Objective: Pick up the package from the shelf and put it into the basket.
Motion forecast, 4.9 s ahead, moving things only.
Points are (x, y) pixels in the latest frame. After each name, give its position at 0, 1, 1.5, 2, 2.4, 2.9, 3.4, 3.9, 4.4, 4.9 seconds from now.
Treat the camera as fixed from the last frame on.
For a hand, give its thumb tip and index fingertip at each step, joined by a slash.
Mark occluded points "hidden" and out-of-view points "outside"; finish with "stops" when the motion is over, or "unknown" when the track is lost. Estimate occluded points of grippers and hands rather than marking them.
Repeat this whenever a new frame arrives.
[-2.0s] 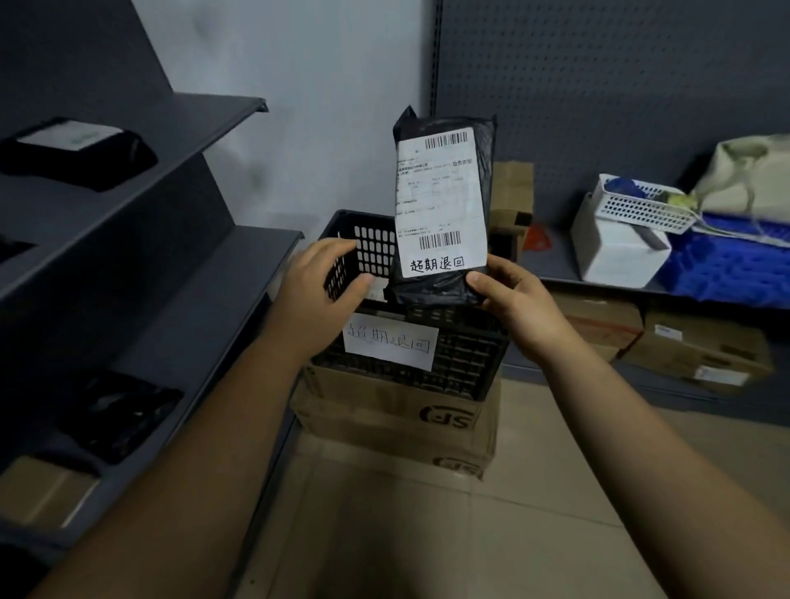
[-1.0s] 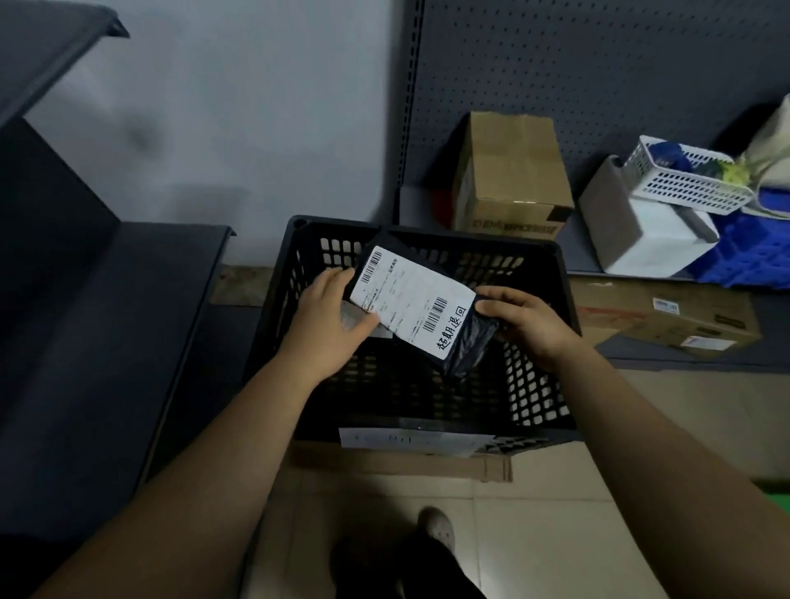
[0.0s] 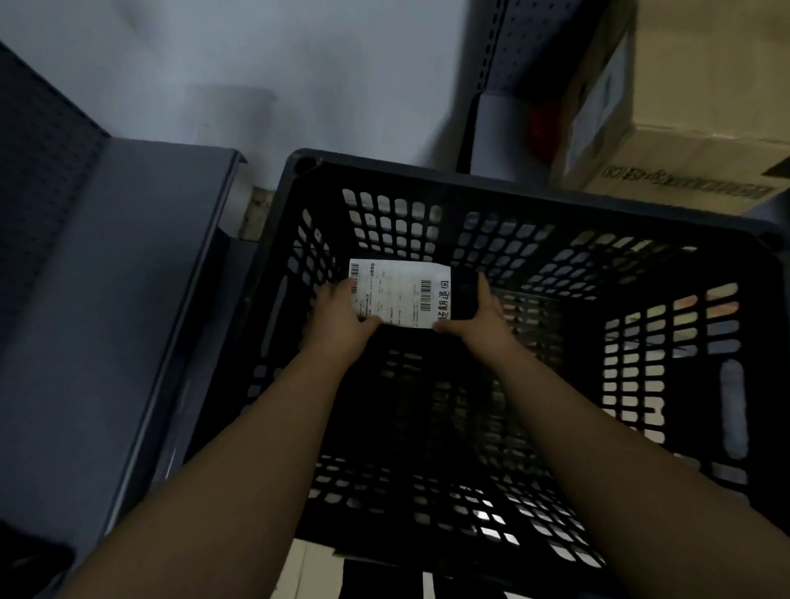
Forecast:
black mailer with handwritten label: (407, 296) (395, 312) (395, 312) hidden hidden hidden hidden hidden hidden hidden
left hand: (379, 316)/(358, 280) (344, 335)/(334, 272) unknown
right hand: (433, 328)/(479, 272) (434, 335)/(449, 267) unknown

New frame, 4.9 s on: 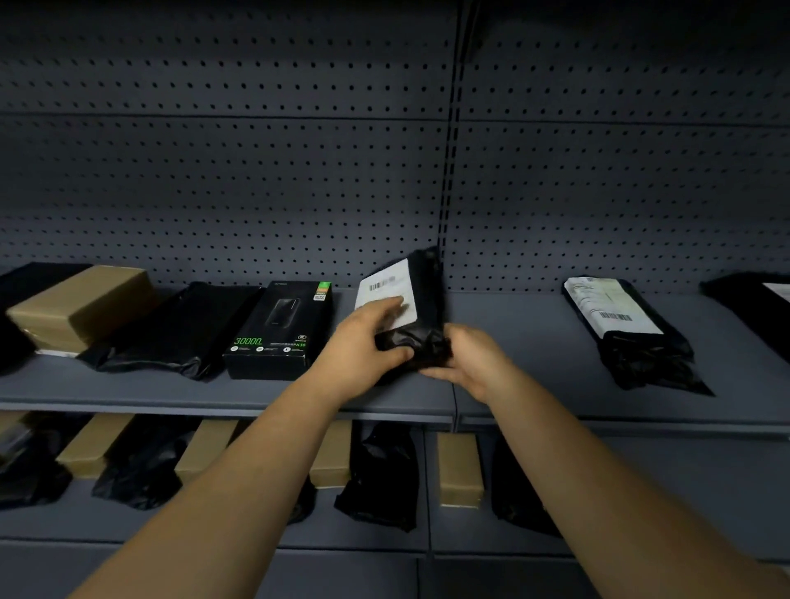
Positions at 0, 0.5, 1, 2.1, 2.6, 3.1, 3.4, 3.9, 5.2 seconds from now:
thick black mailer with white label: (402, 309) (412, 323) (415, 265) (415, 310) (421, 286) (392, 235) (412, 230) (401, 236) (468, 307)
left hand: (410, 352)/(400, 299) (398, 342)/(377, 313) (393, 337)/(375, 279) (399, 292)/(404, 243) (395, 288)/(397, 255) (379, 262)/(369, 245) (396, 329)/(351, 253) (382, 324)/(347, 253) (454, 345)/(441, 305)
right hand: (442, 333)/(424, 333) (431, 333)/(430, 330) (431, 336)/(438, 293) (469, 300)/(447, 275) (487, 232)/(492, 179) (442, 294)/(457, 254) (452, 294)/(467, 256) (446, 289)/(453, 260) (492, 337)/(508, 301)

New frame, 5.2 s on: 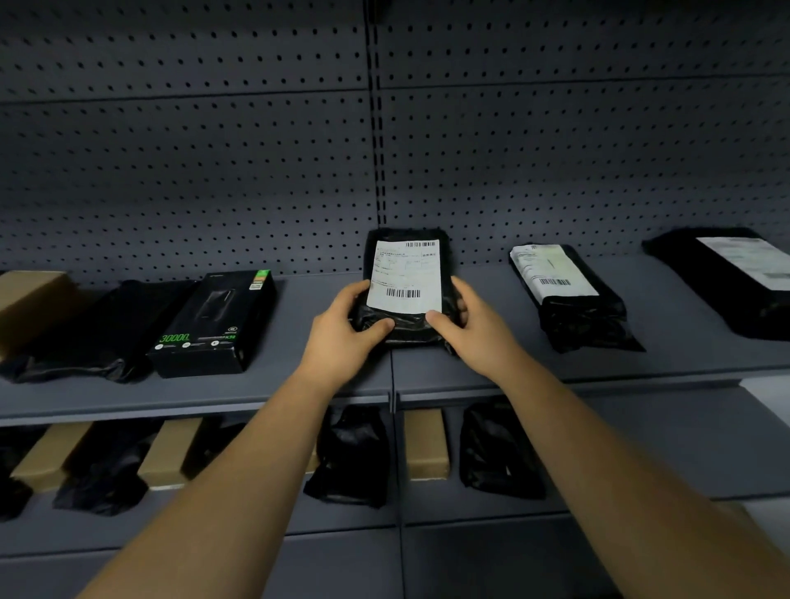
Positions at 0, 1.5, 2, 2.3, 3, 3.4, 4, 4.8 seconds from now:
thick black mailer with white label: (407, 284) (385, 299) stops
black and green product box: (216, 321) (252, 313) (258, 299) (284, 299) (281, 306) (276, 285) (251, 224) (262, 245)
left hand: (388, 324)/(374, 284) (185, 342)/(172, 312) (188, 332)/(180, 284) (227, 329)/(206, 276) (230, 330)/(224, 308) (223, 336)/(209, 311) (166, 287)/(132, 248) (151, 262)/(148, 241)
right hand: (426, 312)/(444, 275) (219, 335)/(239, 315) (228, 330)/(240, 315) (253, 279)/(262, 285) (271, 305)/(277, 309) (257, 325)/(259, 308) (252, 291)/(252, 247) (247, 221)/(274, 156)

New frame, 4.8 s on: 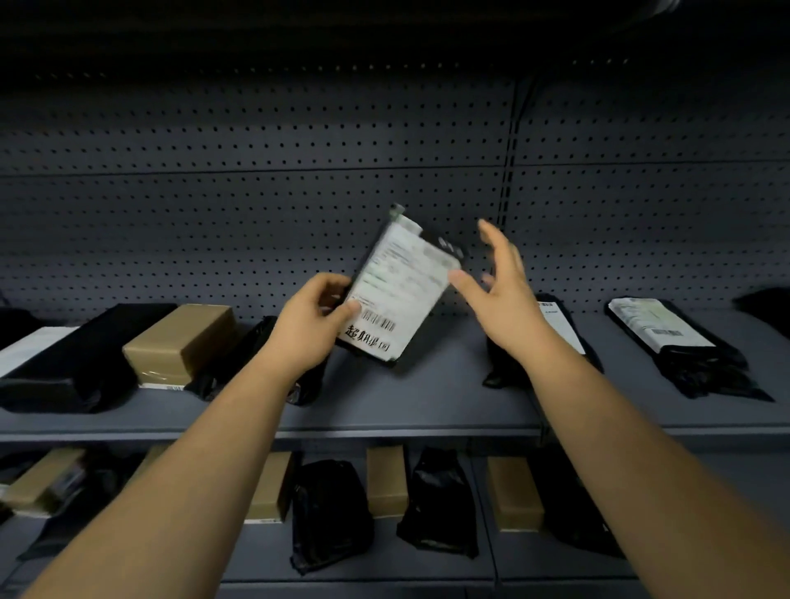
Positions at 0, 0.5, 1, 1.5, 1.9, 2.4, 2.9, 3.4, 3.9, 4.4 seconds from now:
black and green product box: (399, 289) (377, 267) (383, 264) (386, 263) (371, 265) (484, 289) outside hidden hidden hidden
left hand: (356, 300)/(353, 283) (344, 301)/(339, 290) (352, 323)/(350, 285) (369, 332)/(354, 286) (345, 337)/(331, 287) (404, 355)/(407, 316) outside unknown
right hand: (451, 270)/(473, 220) (410, 335)/(416, 291) (419, 330)/(426, 287) (421, 329)/(428, 297) (392, 339)/(389, 313) (480, 376)/(485, 352) outside unknown

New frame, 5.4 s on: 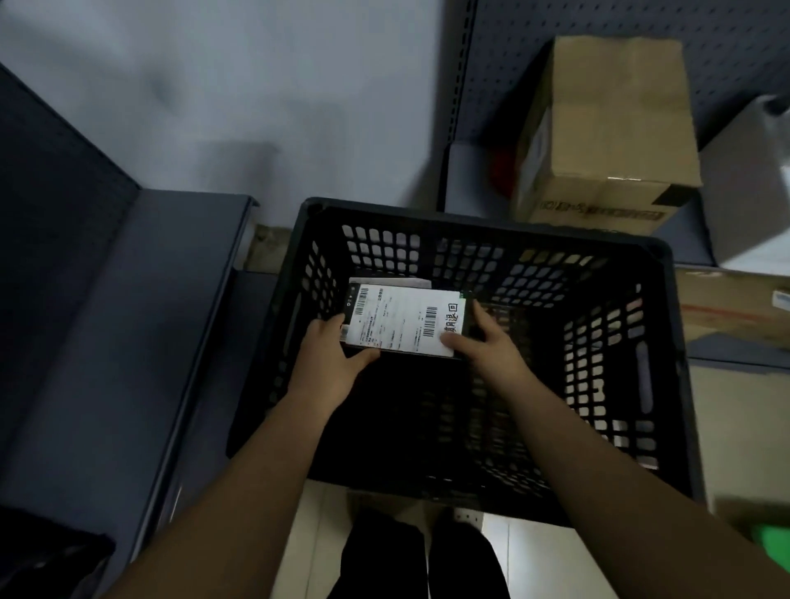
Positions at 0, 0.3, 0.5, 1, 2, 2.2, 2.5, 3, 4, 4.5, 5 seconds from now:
black and green product box: (405, 319) (396, 303) (397, 294) (398, 296) (398, 296) hidden hidden hidden hidden hidden hidden
left hand: (376, 348)/(355, 315) (368, 323)/(345, 295) (370, 314)/(346, 286) (378, 323)/(358, 285) unknown
right hand: (441, 335)/(456, 300) (426, 325)/(449, 292) (425, 313)/(454, 283) (437, 324)/(454, 293) unknown

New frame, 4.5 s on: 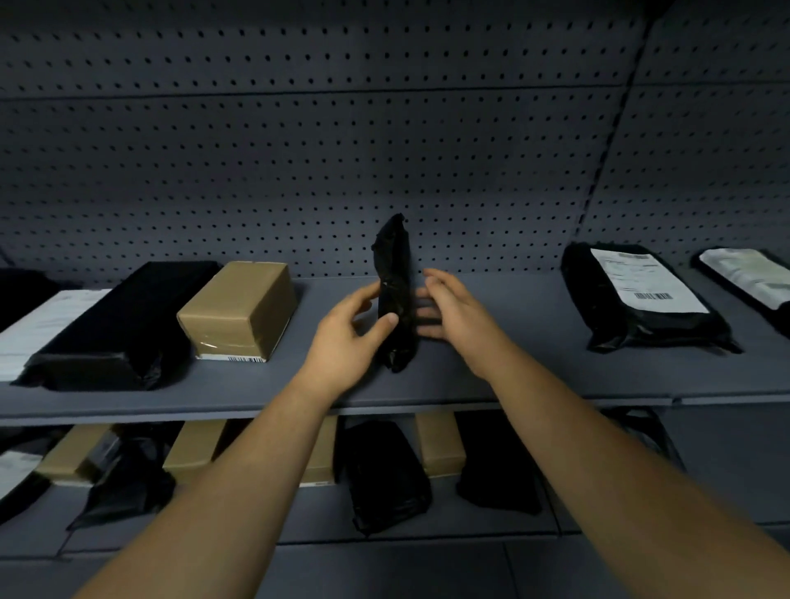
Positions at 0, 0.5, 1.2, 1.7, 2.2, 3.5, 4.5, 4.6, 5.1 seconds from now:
flat black mailer with white label: (395, 291) (425, 315) (423, 302) (425, 263) (433, 298) (398, 223) (401, 237) (407, 255) (438, 290)
left hand: (391, 314)/(384, 285) (421, 336)/(405, 310) (408, 337)/(394, 305) (411, 322)/(389, 278) (409, 283)/(415, 241) (393, 316)/(359, 237) (390, 315)/(367, 246) (398, 326)/(376, 259) (432, 335)/(413, 294)
right hand: (428, 279)/(417, 270) (454, 310)/(459, 301) (447, 335)/(454, 297) (451, 312)/(470, 269) (488, 277)/(456, 257) (449, 300)/(459, 247) (445, 300)/(457, 259) (452, 310)/(463, 271) (481, 325)/(485, 285)

